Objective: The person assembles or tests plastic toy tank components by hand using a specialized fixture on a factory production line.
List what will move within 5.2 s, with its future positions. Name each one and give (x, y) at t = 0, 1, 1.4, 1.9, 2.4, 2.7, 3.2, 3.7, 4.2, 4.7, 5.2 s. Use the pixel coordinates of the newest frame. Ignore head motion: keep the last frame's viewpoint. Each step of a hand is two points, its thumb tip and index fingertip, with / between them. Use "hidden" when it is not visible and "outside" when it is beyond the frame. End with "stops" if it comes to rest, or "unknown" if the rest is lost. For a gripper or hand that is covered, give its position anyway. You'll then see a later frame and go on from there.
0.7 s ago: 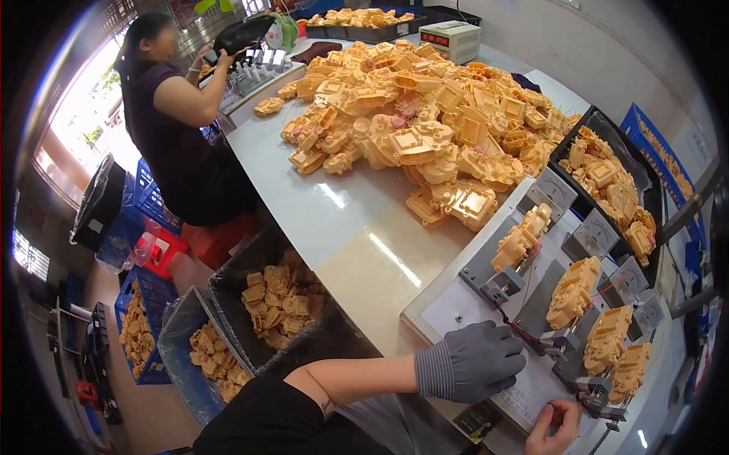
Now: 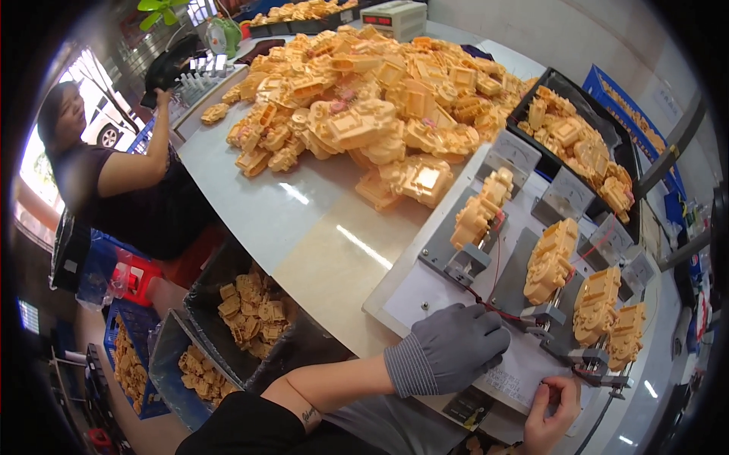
left hand: (493, 357)/(495, 343) (471, 372)/(490, 358) (477, 370)/(491, 356) (478, 363)/(489, 354) (479, 353)/(479, 347) (486, 351)/(484, 339) (490, 349)/(484, 337) (489, 349)/(484, 337) (489, 351)/(482, 339) (489, 347)/(483, 338) (498, 354)/(495, 340)

